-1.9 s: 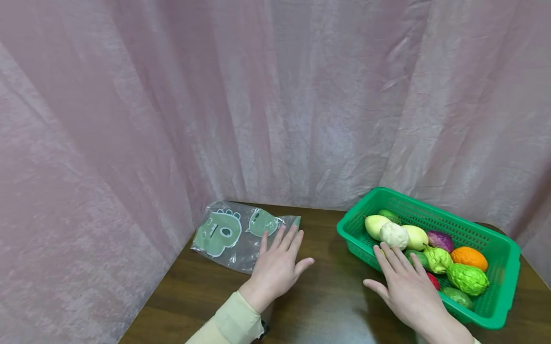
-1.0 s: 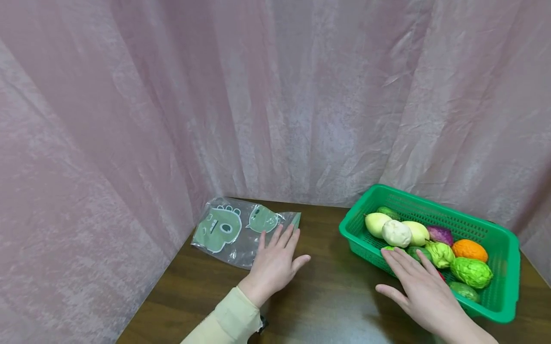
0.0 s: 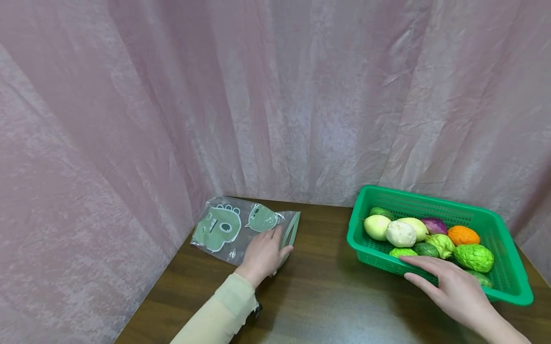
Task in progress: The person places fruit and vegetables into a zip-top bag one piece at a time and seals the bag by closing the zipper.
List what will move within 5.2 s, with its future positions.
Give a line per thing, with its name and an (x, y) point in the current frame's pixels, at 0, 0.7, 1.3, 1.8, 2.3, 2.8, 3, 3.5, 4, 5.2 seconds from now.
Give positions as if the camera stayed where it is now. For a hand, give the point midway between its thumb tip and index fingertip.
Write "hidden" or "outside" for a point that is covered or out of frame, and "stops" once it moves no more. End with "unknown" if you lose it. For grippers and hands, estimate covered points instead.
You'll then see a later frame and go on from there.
clear zip-top bag with green dinosaur print: (244, 230) (244, 231) (244, 231) (244, 231) (247, 232) (256, 235) (261, 237) (273, 235) (288, 232) (291, 229)
left hand: (283, 236) (281, 236) (279, 240) (278, 244) (277, 241) (283, 239) (287, 237) (299, 234) (312, 232) (316, 228)
right hand: (398, 266) (415, 270) (422, 279) (422, 280) (421, 279) (421, 278) (419, 275) (411, 263) (404, 256) (397, 240)

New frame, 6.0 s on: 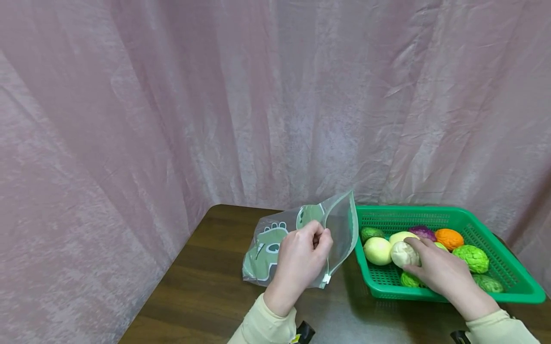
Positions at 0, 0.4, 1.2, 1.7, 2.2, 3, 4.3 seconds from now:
small white cabbage: (405, 254) (405, 248) (377, 222) (370, 212) (350, 226) (338, 234) hidden
left hand: (321, 238) (322, 238) (324, 239) (322, 238) (322, 238) (322, 233) (311, 228)
right hand: (400, 253) (400, 247) (373, 223) (365, 217) (347, 228) (336, 233) (380, 249)

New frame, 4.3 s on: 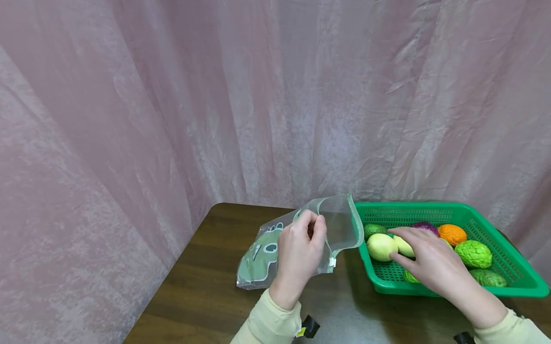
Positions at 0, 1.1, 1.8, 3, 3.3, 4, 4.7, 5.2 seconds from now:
pale yellow pear: (381, 247) (380, 247) hidden (385, 236) (386, 230) (361, 220) (342, 231) (336, 237)

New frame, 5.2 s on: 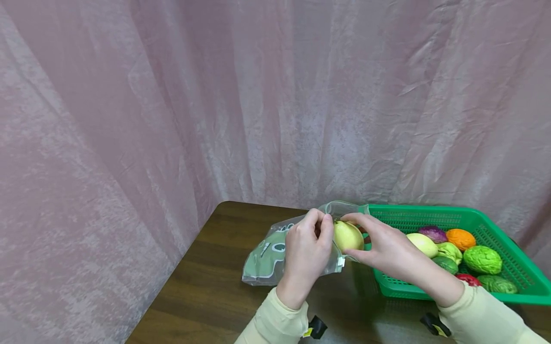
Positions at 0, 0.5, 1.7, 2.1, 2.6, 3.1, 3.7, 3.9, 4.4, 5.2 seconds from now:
pale yellow pear: (348, 238) (346, 245) (280, 264) stops
right hand: (339, 235) (336, 245) (382, 238) (404, 245) (417, 257) (415, 268) (412, 273) (411, 273) (409, 272) (408, 261)

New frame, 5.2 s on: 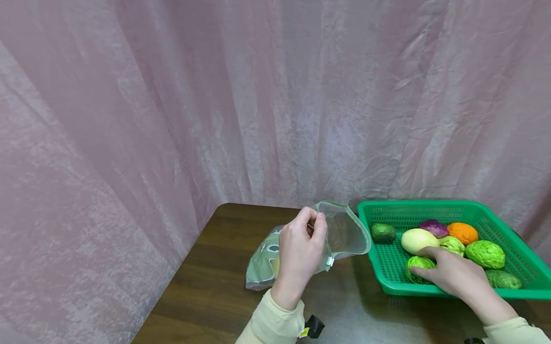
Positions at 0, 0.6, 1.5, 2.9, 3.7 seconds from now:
bumpy bright green vegetable: (421, 269) (422, 258) (395, 234) (344, 230) (328, 249)
right hand: (410, 259) (411, 249) (393, 231) (339, 227) (341, 230)

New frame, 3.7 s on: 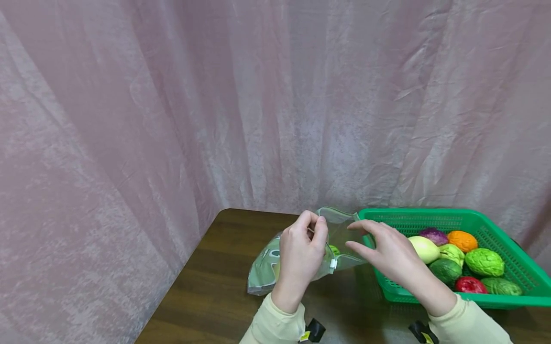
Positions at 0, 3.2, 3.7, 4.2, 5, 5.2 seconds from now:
smooth pale yellow oblong fruit: (422, 249) hidden hidden hidden (408, 246) (406, 240)

